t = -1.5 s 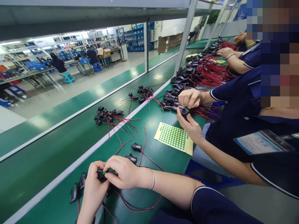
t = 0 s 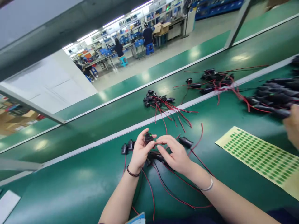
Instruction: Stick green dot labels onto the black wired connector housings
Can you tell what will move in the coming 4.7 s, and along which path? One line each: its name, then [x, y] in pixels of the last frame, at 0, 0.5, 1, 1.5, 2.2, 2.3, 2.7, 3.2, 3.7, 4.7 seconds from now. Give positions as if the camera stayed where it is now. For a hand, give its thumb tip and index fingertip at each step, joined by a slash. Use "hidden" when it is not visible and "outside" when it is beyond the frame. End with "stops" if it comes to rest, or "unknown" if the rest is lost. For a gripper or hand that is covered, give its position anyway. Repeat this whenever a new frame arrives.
black wired connector housing: [149, 139] [153, 143] [152, 147] [153, 148] [154, 147] [152, 147] [151, 147] [153, 149] stops
left hand: [154, 140]/[150, 130] [157, 146]/[155, 133] [157, 152]/[159, 139] [160, 153]/[159, 139] [157, 149]/[159, 137] [158, 148]/[157, 136] [156, 147]/[156, 136] [156, 148]/[160, 138] stops
right hand: [160, 145]/[156, 144] [160, 143]/[157, 140] [158, 147]/[154, 147] [159, 149]/[157, 146] [159, 146]/[161, 149] stops

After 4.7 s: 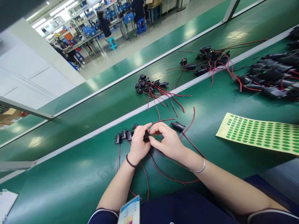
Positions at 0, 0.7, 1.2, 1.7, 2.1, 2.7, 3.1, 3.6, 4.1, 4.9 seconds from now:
black wired connector housing: [146, 136] [146, 138] [146, 139] [146, 138] [147, 137] [144, 134] [126, 130] [144, 128] [144, 127] [143, 125]
green dot label: hidden hidden hidden [147, 138] [150, 138] hidden hidden hidden [150, 127] [148, 131]
left hand: [147, 134]/[152, 124] [150, 136]/[153, 123] [156, 138]/[150, 121] [157, 137]/[149, 122] [155, 136]/[148, 120] [145, 133]/[138, 116] [125, 131]/[124, 114] [147, 132]/[146, 121] [148, 129]/[150, 126] [149, 131]/[146, 133]
right hand: [152, 136]/[152, 136] [150, 136]/[151, 134] [148, 138]/[148, 130] [148, 133]/[147, 129] [150, 135]/[147, 129] [150, 135]/[147, 134] [163, 119]/[163, 122] [163, 117]/[163, 119] [152, 127]/[152, 129] [150, 132]/[148, 130]

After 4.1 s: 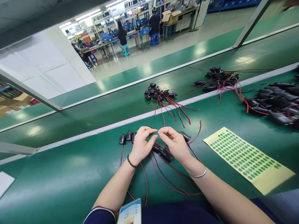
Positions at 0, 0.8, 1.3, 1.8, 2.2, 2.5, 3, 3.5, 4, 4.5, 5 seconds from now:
green dot label: [157, 132] [155, 135] [155, 136] [154, 136] [154, 136] [154, 136] [155, 136] [156, 137] [156, 139] hidden hidden
left hand: [155, 134]/[157, 131] [157, 135]/[153, 137] [156, 136]/[153, 137] [156, 136]/[152, 137] [155, 136]/[152, 137] [155, 135]/[153, 137] [155, 137]/[154, 137] [158, 138]/[155, 138] [158, 138]/[153, 139] [114, 110]/[111, 111] unknown
right hand: [159, 132]/[159, 134] [157, 137]/[155, 134] [156, 137]/[154, 136] [156, 138]/[154, 136] [156, 138]/[152, 136] [156, 137]/[154, 136] [158, 136]/[156, 137] [159, 136]/[158, 139] [158, 138]/[155, 138] [197, 125]/[193, 127] [219, 137]/[213, 134]

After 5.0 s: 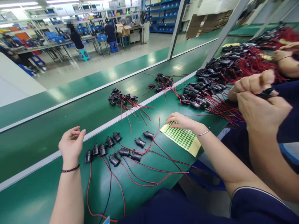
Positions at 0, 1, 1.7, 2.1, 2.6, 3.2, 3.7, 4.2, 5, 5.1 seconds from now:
black wired connector housing: [117, 137] [116, 136] [112, 143] [103, 152] [96, 149] [105, 149] [110, 150] [111, 151] stops
green dot label: hidden hidden hidden [113, 141] [112, 140] [115, 143] [113, 148] [113, 150] hidden hidden
right hand: [170, 126]/[166, 125] [168, 127]/[171, 125] [142, 132]/[146, 133] [112, 135]/[117, 141] [113, 140]/[115, 141] [114, 143]/[119, 144] [114, 148]/[117, 150] [115, 148]/[117, 151] [115, 150]/[116, 147] [114, 150]/[115, 147]

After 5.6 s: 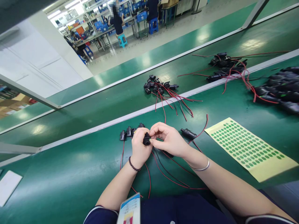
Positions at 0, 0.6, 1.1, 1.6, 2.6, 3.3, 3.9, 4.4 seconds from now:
black wired connector housing: [147, 139] [149, 143] [146, 139] [148, 140] [145, 138] [149, 140] [129, 137] [144, 135]
green dot label: hidden [152, 146] [149, 141] [150, 141] [147, 139] hidden hidden hidden
left hand: [149, 136]/[150, 136] [158, 139]/[155, 142] [154, 137]/[151, 138] [151, 137]/[152, 139] [161, 138]/[151, 138] [152, 138]/[152, 139] [130, 140]/[135, 131] [149, 141]/[147, 131]
right hand: [150, 140]/[151, 136] [152, 147]/[158, 135] [150, 141]/[154, 133] [150, 141]/[154, 134] [149, 137]/[154, 133] [151, 140]/[155, 135] [168, 119]/[170, 118] [179, 125]/[182, 122]

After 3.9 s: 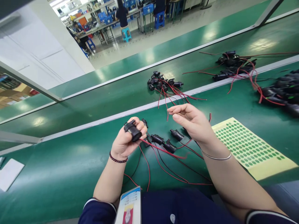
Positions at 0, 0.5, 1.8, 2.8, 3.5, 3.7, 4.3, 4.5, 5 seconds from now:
black wired connector housing: [133, 130] [146, 130] hidden hidden hidden hidden hidden hidden hidden
black wired connector housing: hidden hidden [149, 118] [151, 128] stops
left hand: [134, 132]/[139, 125] [151, 136]/[149, 127] [146, 118]/[160, 122] [154, 127]/[153, 123] [156, 127]/[155, 125] stops
right hand: [173, 114]/[175, 113] [184, 120]/[186, 118] [165, 131]/[169, 135] [251, 139]/[239, 135] [228, 131]/[220, 127] [222, 134]/[215, 129] [220, 132]/[215, 130] [222, 132]/[214, 130] [227, 128]/[221, 131]

